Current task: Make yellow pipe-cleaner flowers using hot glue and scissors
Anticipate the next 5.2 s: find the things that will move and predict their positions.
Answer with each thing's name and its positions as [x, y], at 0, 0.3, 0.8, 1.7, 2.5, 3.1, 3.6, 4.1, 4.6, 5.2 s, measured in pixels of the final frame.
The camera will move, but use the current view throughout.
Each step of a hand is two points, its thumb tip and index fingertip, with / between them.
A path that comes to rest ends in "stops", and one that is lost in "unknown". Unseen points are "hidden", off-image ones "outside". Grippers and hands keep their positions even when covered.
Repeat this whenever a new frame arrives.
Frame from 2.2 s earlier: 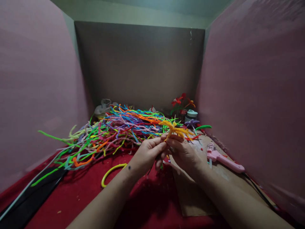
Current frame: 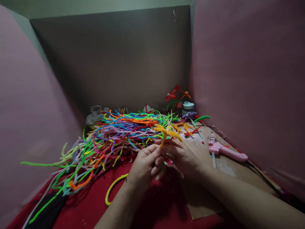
left hand: [162, 147]/[165, 152] [165, 149]/[165, 158] [166, 151]/[167, 154] [163, 147]/[164, 153] [165, 155]/[166, 155] [164, 148]/[164, 158] [163, 150]/[166, 155] [167, 153]/[167, 156] [163, 150]/[165, 156] [165, 149]/[163, 157]

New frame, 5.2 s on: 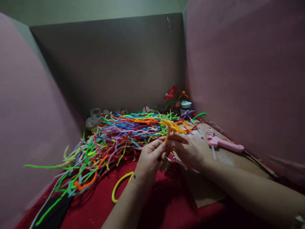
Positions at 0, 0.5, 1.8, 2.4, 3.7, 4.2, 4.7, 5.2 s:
yellow pipe-cleaner flower: [170, 128] [170, 129] [164, 160] hidden [169, 134] [165, 130] [168, 133] [168, 133]
left hand: [168, 143]/[166, 150] [165, 147]/[166, 150] [145, 139]/[146, 155] [149, 139]/[151, 152] [164, 151]/[169, 150] [164, 145]/[164, 147] [163, 146]/[168, 145] [161, 153]/[165, 154]
right hand: [166, 144]/[163, 143] [165, 143]/[161, 145] [166, 168]/[169, 173] unknown

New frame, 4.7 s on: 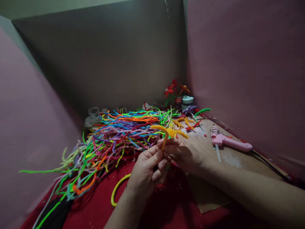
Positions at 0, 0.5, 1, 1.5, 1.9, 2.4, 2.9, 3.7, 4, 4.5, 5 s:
left hand: [163, 148]/[168, 146] [160, 155]/[165, 156] [164, 150]/[163, 157] [168, 153]/[168, 154] [162, 154]/[164, 151] [161, 155]/[165, 152] [163, 153]/[165, 151] [164, 152]/[166, 156] [165, 150]/[164, 159] [167, 156]/[164, 146] [161, 154]/[164, 155]

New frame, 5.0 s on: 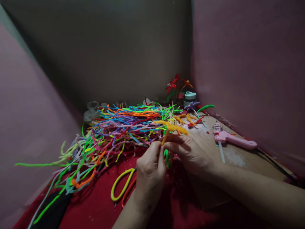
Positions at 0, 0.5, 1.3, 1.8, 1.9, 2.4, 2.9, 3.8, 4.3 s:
left hand: [162, 149]/[166, 151] [165, 145]/[165, 150] [162, 152]/[166, 148] [164, 147]/[166, 151] [164, 146]/[167, 151] [167, 147]/[170, 142] [162, 151]/[167, 146] [167, 149]/[167, 157] [163, 150]/[168, 151]

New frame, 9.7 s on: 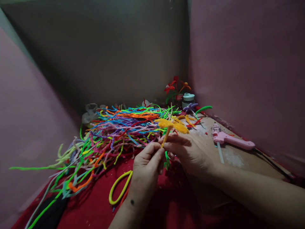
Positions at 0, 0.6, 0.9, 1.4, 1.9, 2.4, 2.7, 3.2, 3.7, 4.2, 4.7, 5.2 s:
left hand: [165, 148]/[165, 156] [166, 148]/[165, 155] [165, 149]/[166, 156] [165, 151]/[168, 159] [165, 152]/[168, 158] [164, 148]/[166, 157] [164, 150]/[167, 155] [168, 152]/[165, 148] [162, 150]/[166, 154] [165, 148]/[166, 150] [165, 148]/[167, 152] [165, 151]/[168, 152]

